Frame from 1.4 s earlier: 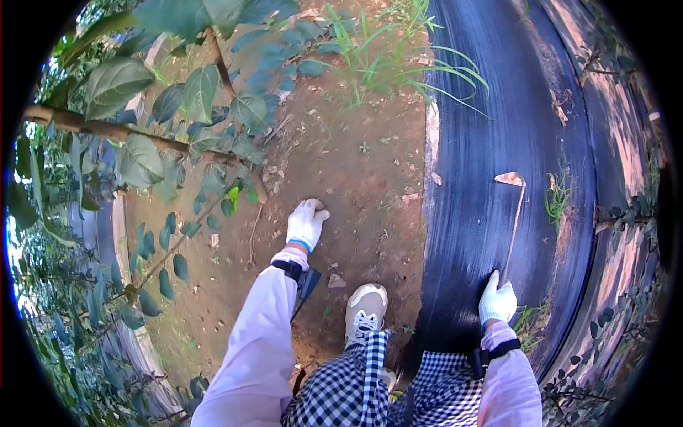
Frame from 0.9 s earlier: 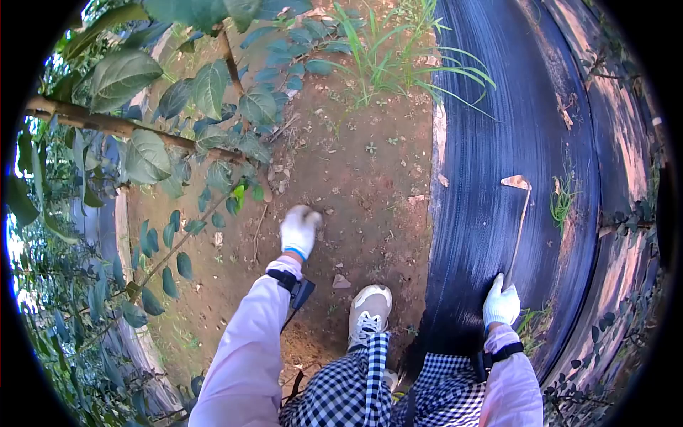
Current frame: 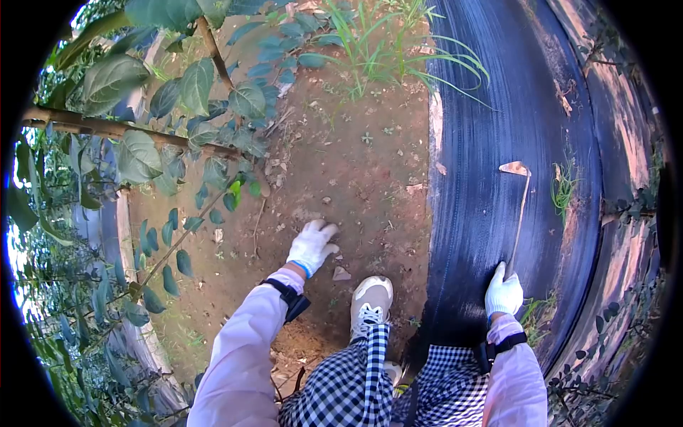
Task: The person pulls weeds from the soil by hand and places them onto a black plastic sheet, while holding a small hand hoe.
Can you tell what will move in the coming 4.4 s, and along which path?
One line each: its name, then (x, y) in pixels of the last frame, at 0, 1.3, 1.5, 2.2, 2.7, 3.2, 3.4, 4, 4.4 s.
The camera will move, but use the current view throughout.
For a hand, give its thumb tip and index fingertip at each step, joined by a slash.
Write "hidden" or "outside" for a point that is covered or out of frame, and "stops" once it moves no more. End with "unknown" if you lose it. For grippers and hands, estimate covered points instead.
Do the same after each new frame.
small hand hoe: (521, 213) (522, 216) (521, 212) (519, 221) (520, 224) (521, 221) (521, 220) (520, 220) (547, 190)
left hand: (332, 242)/(329, 231) (385, 199)/(375, 177) (334, 182)/(325, 170) (286, 140)/(275, 142) (311, 109)/(295, 103) (290, 136)/(283, 136) (295, 121)/(284, 118) (309, 110)/(303, 107) (323, 134)/(315, 127)
right hand: (503, 263)/(504, 279) (510, 266)/(505, 279) (507, 263)/(504, 280) (505, 264)/(502, 281) (505, 264)/(504, 280) (505, 265)/(503, 281) (506, 264)/(504, 281) (505, 265)/(504, 281) (523, 230)/(520, 245)

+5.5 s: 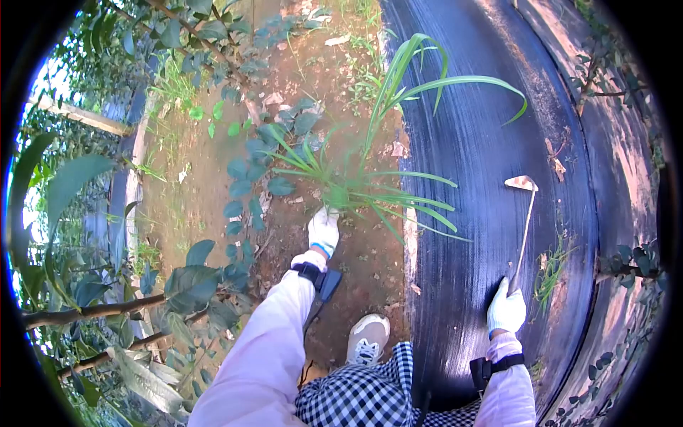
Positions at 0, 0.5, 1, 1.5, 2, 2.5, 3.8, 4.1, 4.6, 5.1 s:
large long-bladed grass clump: (357, 176) (377, 130) (265, 161) (403, 150) (523, 167) stops
left hand: (333, 213)/(334, 213) (354, 182)/(352, 185) (306, 195)/(310, 203) (370, 184)/(369, 181) (363, 171)/(354, 164) (331, 165)/(324, 160) (387, 188)/(386, 179) (400, 183)/(398, 174) (356, 229)/(353, 213) (345, 271)/(344, 262)

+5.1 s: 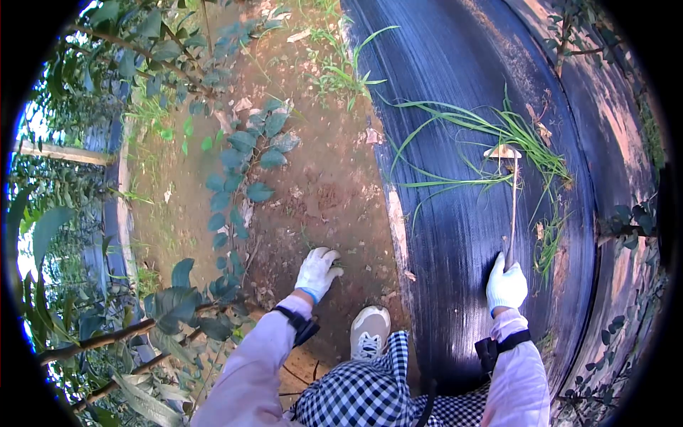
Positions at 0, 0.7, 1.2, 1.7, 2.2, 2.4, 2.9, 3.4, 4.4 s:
small hand hoe: (513, 201) (513, 201) (513, 201) (514, 201) (510, 203) (510, 204) (599, 179) (530, 52) (406, 13)
left hand: (335, 267)/(333, 258) (292, 235)/(285, 231) (316, 247)/(312, 241) (318, 242)/(309, 235) (406, 141)/(379, 111) (390, 141)/(361, 110) (389, 149)/(366, 116) (330, 97)/(313, 92) (233, 147)/(231, 151)
right hand: (502, 255)/(505, 272) (503, 254)/(505, 271) (502, 254)/(506, 272) (501, 255)/(505, 269) (503, 258)/(507, 270) (505, 258)/(506, 270) (624, 248)/(625, 261) (558, 102)/(563, 121) (427, 36)/(439, 42)

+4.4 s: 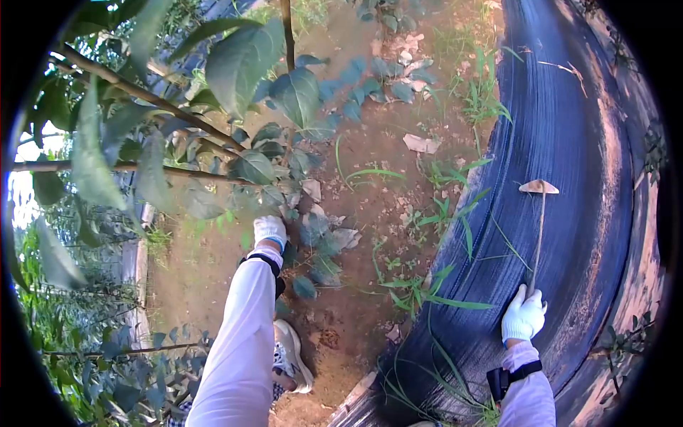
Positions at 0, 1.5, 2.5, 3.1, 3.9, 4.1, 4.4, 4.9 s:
bunch of small green weeds: (357, 174) (357, 174) (357, 174) (357, 174) (383, 170) (373, 159) (395, 153) (417, 180)
left hand: (281, 225)/(277, 223) (633, 286)/(585, 278) (379, 246)/(374, 239) (374, 234)/(369, 223) (384, 186)/(378, 173) (372, 174)/(366, 168) (376, 168)/(376, 158) (404, 217)/(401, 204)

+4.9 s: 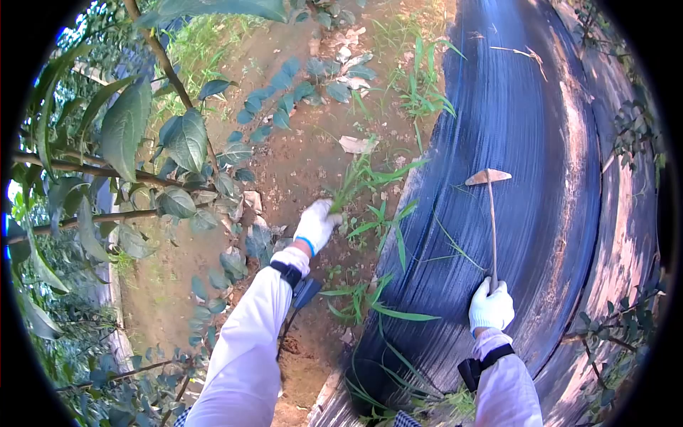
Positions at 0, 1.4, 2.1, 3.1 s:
small hand hoe: (493, 222) (496, 225) (498, 228) (513, 248)
bunch of small green weeds: (350, 187) (349, 276) (367, 256) (523, 348)
left hand: (343, 223)/(340, 210) (339, 286)/(341, 269) (356, 280)/(358, 275) (335, 285)/(332, 277)
right hand: (489, 280)/(494, 290) (489, 281)/(493, 291) (491, 282)/(493, 291) (492, 294)/(491, 305)

